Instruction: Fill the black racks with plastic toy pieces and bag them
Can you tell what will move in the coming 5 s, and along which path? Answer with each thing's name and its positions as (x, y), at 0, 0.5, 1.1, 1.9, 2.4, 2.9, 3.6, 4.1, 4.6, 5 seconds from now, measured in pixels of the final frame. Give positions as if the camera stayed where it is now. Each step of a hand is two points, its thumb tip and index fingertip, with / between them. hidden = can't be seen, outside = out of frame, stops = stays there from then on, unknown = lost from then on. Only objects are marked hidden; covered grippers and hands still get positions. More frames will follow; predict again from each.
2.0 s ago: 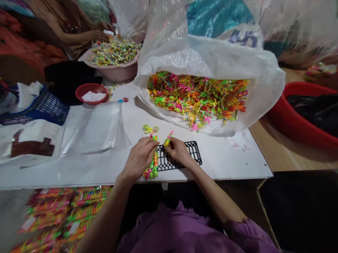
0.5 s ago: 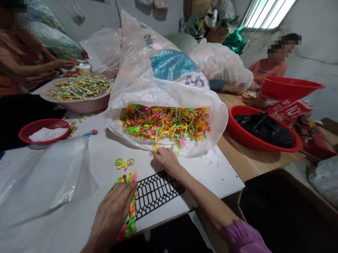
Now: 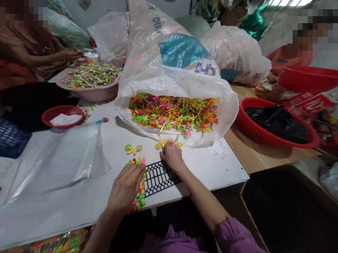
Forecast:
black plastic rack: (156, 179) (157, 171) (156, 172) (159, 170) (158, 177) (158, 177) (153, 179) (151, 184) stops
yellow toy bicycle: (166, 145) (155, 172) (145, 186) (143, 187) (143, 187) (143, 187) (143, 187) hidden hidden hidden
green toy bicycle with pink wheel: hidden hidden hidden hidden hidden (164, 121) (152, 149) (150, 153) (150, 156) (146, 160)
left hand: (144, 172)/(146, 168) (141, 163)/(143, 160) (140, 166)/(144, 164) (141, 167)/(144, 164) (141, 175)/(145, 170) (140, 177)/(144, 171) (139, 174)/(142, 170) (140, 158)/(137, 149) (151, 159)/(145, 148) (149, 170)/(141, 154)
right hand: (163, 152)/(166, 150) (151, 177)/(150, 173) (151, 187)/(147, 186) (151, 185)/(147, 184) (163, 131)/(161, 130) (165, 128)/(163, 127) (156, 151)/(158, 150) (154, 157)/(156, 156) (155, 162)/(154, 160) (151, 168)/(150, 165)

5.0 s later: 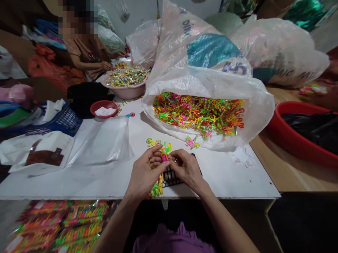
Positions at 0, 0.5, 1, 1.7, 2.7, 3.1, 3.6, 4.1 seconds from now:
black plastic rack: (172, 175) (172, 175) (177, 169) (178, 169) (173, 161) (170, 160) (172, 169) (174, 167)
green toy bicycle with pink wheel: (166, 152) (171, 159) (165, 160) hidden hidden hidden hidden hidden
pink toy bicycle with green wheels: (192, 143) (192, 143) (192, 143) (192, 141) (175, 157) (166, 165) (165, 170) (165, 170)
left hand: (169, 161)/(162, 146) (154, 161)/(155, 152) (166, 165)/(165, 158) (164, 168)/(166, 162) (161, 160)/(162, 154) (170, 174)/(170, 166) (161, 179)/(167, 174) (165, 159)/(168, 158)
right hand: (169, 161)/(169, 157) (172, 165)/(171, 163) (166, 166)/(163, 162) (197, 141)/(193, 138) unknown

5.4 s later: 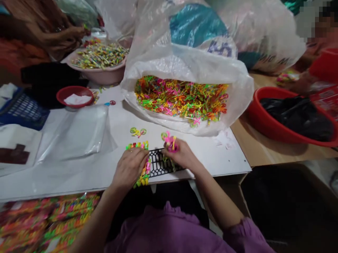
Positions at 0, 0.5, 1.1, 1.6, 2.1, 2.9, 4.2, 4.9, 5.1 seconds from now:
black plastic rack: (157, 163) (154, 164) (154, 164) (154, 166) (156, 165) (157, 165) (149, 156) (146, 160) (146, 157)
pink and yellow toy bicycle: (170, 141) (188, 148) (202, 149) (156, 154) (152, 154) (147, 148) hidden hidden hidden
yellow-green toy piece: (168, 162) (174, 145) (179, 130) hidden hidden hidden hidden hidden hidden
yellow toy bicycle with red wheel: hidden hidden hidden hidden hidden hidden (178, 132) (152, 157) (153, 160)
left hand: (147, 157)/(148, 155) (173, 163)/(176, 162) (169, 131)/(174, 128) (139, 153)/(141, 148) (150, 158)/(152, 152) (142, 159)/(149, 152) (140, 148)/(141, 144) (135, 154)/(138, 148) (136, 172)/(140, 166)
right hand: (166, 148)/(170, 147) (181, 153)/(184, 154) (193, 154)/(191, 153) (155, 159)/(154, 157) (153, 158)/(149, 155) (166, 126)/(162, 124) (179, 134)/(182, 138) (154, 161)/(152, 158) (149, 168)/(146, 166)

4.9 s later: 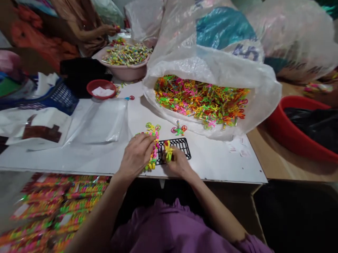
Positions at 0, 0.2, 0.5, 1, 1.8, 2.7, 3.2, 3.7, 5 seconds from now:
black plastic rack: (163, 153) (163, 150) (164, 151) (162, 151) (166, 153) (171, 155) (171, 155) (169, 152) (169, 158)
yellow toy bicycle with red wheel: (168, 151) (168, 154) (163, 156) (160, 154) hidden hidden hidden hidden hidden
green toy bicycle with red wheels: (178, 129) (178, 129) (178, 129) (178, 129) (175, 128) (174, 134) (176, 138) (174, 143) hidden
left hand: (156, 145)/(158, 140) (155, 162)/(158, 157) (162, 166)/(164, 158) (160, 165)/(164, 162) (161, 145)/(163, 143) (178, 138)/(171, 125) (177, 142)/(170, 128) (160, 144)/(159, 137) (167, 148)/(169, 148)
right hand: (169, 155)/(168, 152) (164, 161)/(161, 159) (165, 165)/(161, 162) (162, 163)/(160, 163) (183, 127)/(181, 127) (176, 143)/(174, 140) (177, 149)/(174, 146) (173, 148)/(171, 148) (195, 116)/(193, 115)

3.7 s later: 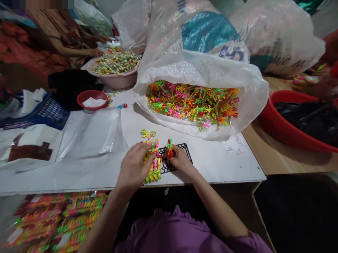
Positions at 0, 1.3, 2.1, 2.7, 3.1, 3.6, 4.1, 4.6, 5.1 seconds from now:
yellow and red toy bicycle: hidden hidden (180, 136) (171, 144) (174, 152) (172, 158) (167, 162) (163, 165) (161, 160)
left hand: (153, 153)/(152, 146) (162, 156)/(164, 156) (163, 144)/(161, 143) (176, 146)/(175, 134) (179, 149)/(177, 141) (179, 154)/(177, 154) (159, 172)/(162, 164) (165, 172)/(165, 162) (161, 168)/(163, 164)
right hand: (169, 155)/(167, 154) (188, 119)/(186, 118) (181, 140)/(183, 140) (169, 156)/(173, 155) (169, 164)/(173, 162) (170, 170)/(175, 170) (163, 167)/(162, 164) (166, 171)/(162, 169) (163, 168)/(161, 167)

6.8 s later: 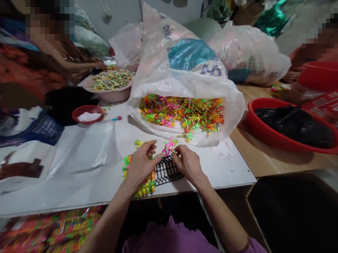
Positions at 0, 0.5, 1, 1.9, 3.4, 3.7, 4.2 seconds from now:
black plastic rack: (157, 172) (157, 172) (157, 172) (157, 172) (157, 168) (156, 169) (154, 164)
pink toy bicycle: (170, 147) (163, 148) (163, 147) (161, 160) (154, 154) hidden hidden
green toy bicycle: (187, 136) (187, 136) (187, 136) (187, 136) (187, 136) (187, 136) (187, 151)
left hand: (162, 153)/(156, 142) (164, 153)/(159, 149) (161, 153)/(158, 154) (161, 162)/(161, 161) (156, 160)/(156, 158) (156, 161)/(156, 159) (153, 156)/(153, 155)
right hand: (173, 154)/(174, 153) (166, 159)/(166, 157) (165, 157)/(166, 154) (163, 172)/(162, 173) (156, 164)/(153, 161) (172, 144)/(170, 142) (191, 159)/(189, 157)

